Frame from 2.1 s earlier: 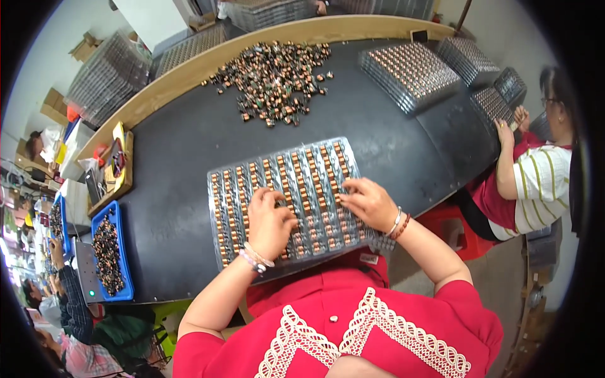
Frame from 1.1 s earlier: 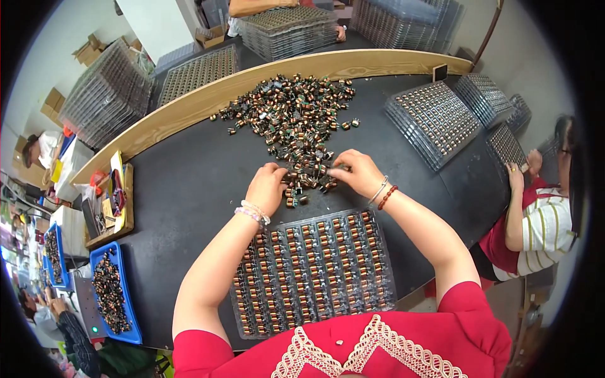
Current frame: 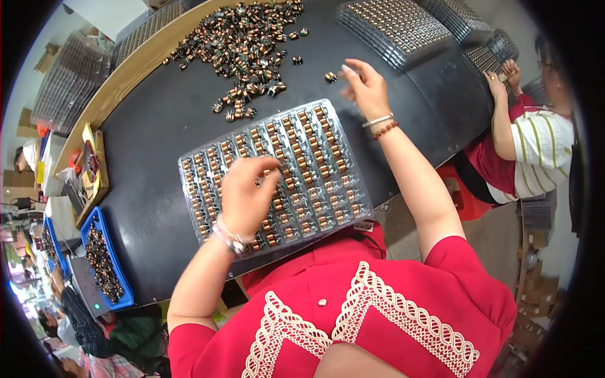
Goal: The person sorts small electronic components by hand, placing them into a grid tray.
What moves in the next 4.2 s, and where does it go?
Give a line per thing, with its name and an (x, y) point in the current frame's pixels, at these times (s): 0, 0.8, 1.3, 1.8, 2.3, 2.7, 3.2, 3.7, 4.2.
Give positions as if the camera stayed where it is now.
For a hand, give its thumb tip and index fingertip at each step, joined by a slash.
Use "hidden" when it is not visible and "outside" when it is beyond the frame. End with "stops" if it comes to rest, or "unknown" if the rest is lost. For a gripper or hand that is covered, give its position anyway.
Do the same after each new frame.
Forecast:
small copper coil component: (344, 76) (347, 98) (342, 104) (342, 102) (342, 101) (343, 100) (355, 94) (358, 96) (350, 142)
small copper coil component: hidden hidden hidden outside (218, 10) (222, 119) (280, 194) hidden hidden
left hand: (277, 174)/(276, 162) (314, 206)/(316, 200) (233, 127)/(226, 117) outside (215, 2)/(219, 0) (215, 120)/(219, 115) (289, 201)/(286, 196) (264, 154)/(261, 147) (216, 112)/(208, 107)
right hand: (347, 68)/(344, 67) (351, 93)/(344, 85) (344, 102)/(341, 94) (336, 102)/(331, 95) (343, 104)/(340, 98) (343, 103)/(343, 98) (353, 96)/(358, 92) (356, 99)/(359, 95) (354, 148)/(353, 136)

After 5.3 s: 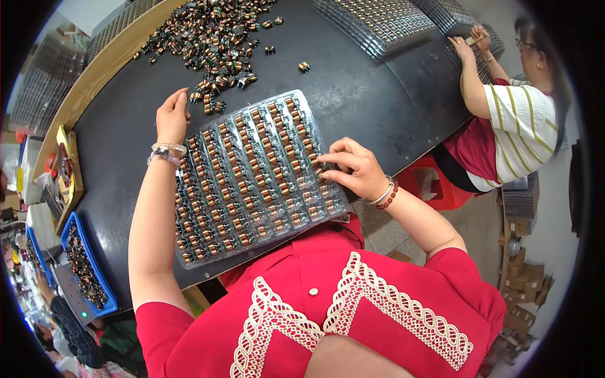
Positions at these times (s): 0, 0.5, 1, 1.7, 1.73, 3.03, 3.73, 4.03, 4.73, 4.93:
small copper coil component: (320, 168) (318, 165) (318, 167) (314, 162) (314, 162) (322, 175) (315, 157) (314, 155) hidden hidden
small copper coil component: (187, 115) (195, 121) (251, 149) (291, 181) (291, 181) hidden hidden hidden hidden hidden
small copper coil component: hidden hidden hidden (221, 106) (221, 106) (227, 110) (227, 114) (228, 115) (233, 116) (220, 108)
left hand: (186, 94)/(187, 90) (194, 106)/(194, 100) (252, 148)/(251, 142) (297, 180)/(294, 176) (296, 179)/(294, 175) (227, 115)/(222, 107) (231, 121)/(224, 113) (231, 121)/(225, 113) (235, 122)/(232, 113) (224, 113)/(223, 107)
right hand: (327, 176)/(323, 166) (324, 163)/(329, 162) (326, 173)/(324, 167) (324, 176)/(322, 169) (323, 175)/(322, 169) (330, 183)/(327, 178) (321, 155)/(321, 149) (319, 151)/(322, 148) (306, 76)/(308, 69) (302, 75)/(303, 73)

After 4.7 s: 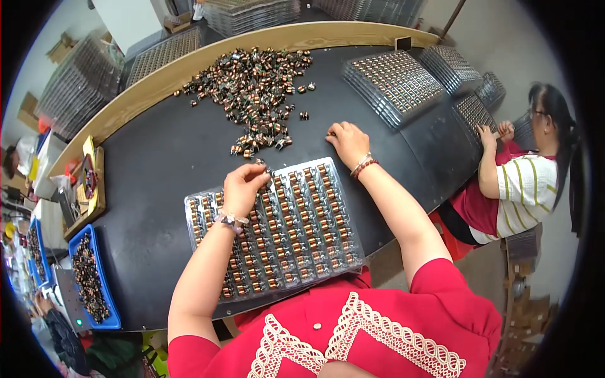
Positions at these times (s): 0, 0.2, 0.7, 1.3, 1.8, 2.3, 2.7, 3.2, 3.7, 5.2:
small copper coil component: (330, 133) (328, 133) (314, 251) (298, 253) hidden hidden hidden hidden hidden hidden
small copper coil component: (268, 171) (259, 163) (272, 259) hidden hidden hidden hidden hidden hidden hidden
small copper coil component: hidden hidden (233, 149) (233, 149) (230, 149) (228, 175) (279, 232) (308, 249) hidden hidden
small copper coil component: hidden hidden (255, 159) (255, 159) (255, 159) (296, 174) (312, 187) (307, 199) (311, 200) (342, 241)
left hand: (265, 175)/(263, 167) (258, 167)/(256, 161) (278, 262)/(276, 257) (263, 224)/(261, 220) (230, 155)/(228, 140) (223, 159)/(237, 161) (284, 233)/(286, 212) (309, 253)/(309, 251) (303, 246)/(302, 244) (326, 251)/(328, 245)
right hand: (328, 138)/(331, 132) (326, 139)/(328, 136) (322, 258)/(319, 252) (311, 264)/(303, 256) (264, 166)/(270, 156) (295, 179)/(295, 171) (314, 185)/(317, 183) (318, 206)/(309, 200) (313, 204)/(314, 199) (349, 246)/(344, 239)

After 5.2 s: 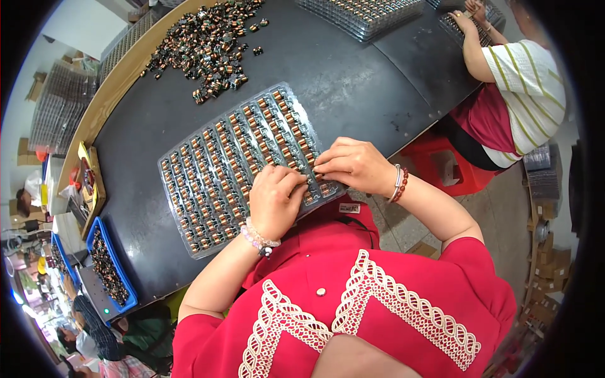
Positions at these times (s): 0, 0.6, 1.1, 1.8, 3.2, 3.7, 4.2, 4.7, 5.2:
small copper coil component: (257, 50) (257, 50) (263, 59) (278, 138) (324, 184) (324, 186) (318, 175) hidden hidden
small copper coil component: hidden (194, 98) (197, 96) (256, 219) hidden hidden hidden hidden hidden
small copper coil component: hidden hidden hidden hidden (247, 158) (304, 182) hidden hidden hidden
left hand: (302, 187)/(303, 181) (200, 103)/(196, 97) (193, 100)/(192, 97) (252, 219)/(253, 211) (243, 161)/(241, 156) (303, 193)/(299, 188) (313, 193)/(307, 187) (318, 192)/(312, 188) (311, 184)/(304, 177)
right hand: (328, 178)/(321, 171) (274, 73)/(268, 64) (262, 63)/(259, 60) (286, 144)/(279, 136) (336, 187)/(326, 178) (338, 191)/(328, 183) (329, 183)/(326, 175) (249, 83)/(246, 78) (251, 79)/(247, 73)

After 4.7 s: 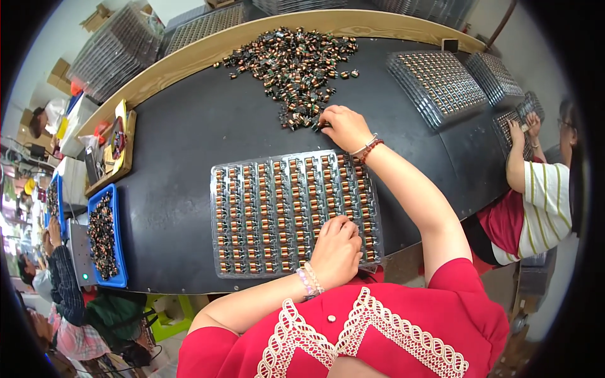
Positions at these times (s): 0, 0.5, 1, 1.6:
small copper coil component: (320, 124) (320, 120) (322, 126) (346, 176)
small copper coil component: hidden hidden (288, 125) (281, 141)
left hand: (359, 254)/(355, 249) (356, 246)/(352, 238) (285, 131)/(286, 119) (284, 149)/(282, 132)
right hand: (325, 128)/(323, 122) (326, 124)/(324, 116) (323, 131)/(326, 123) (347, 180)/(347, 171)

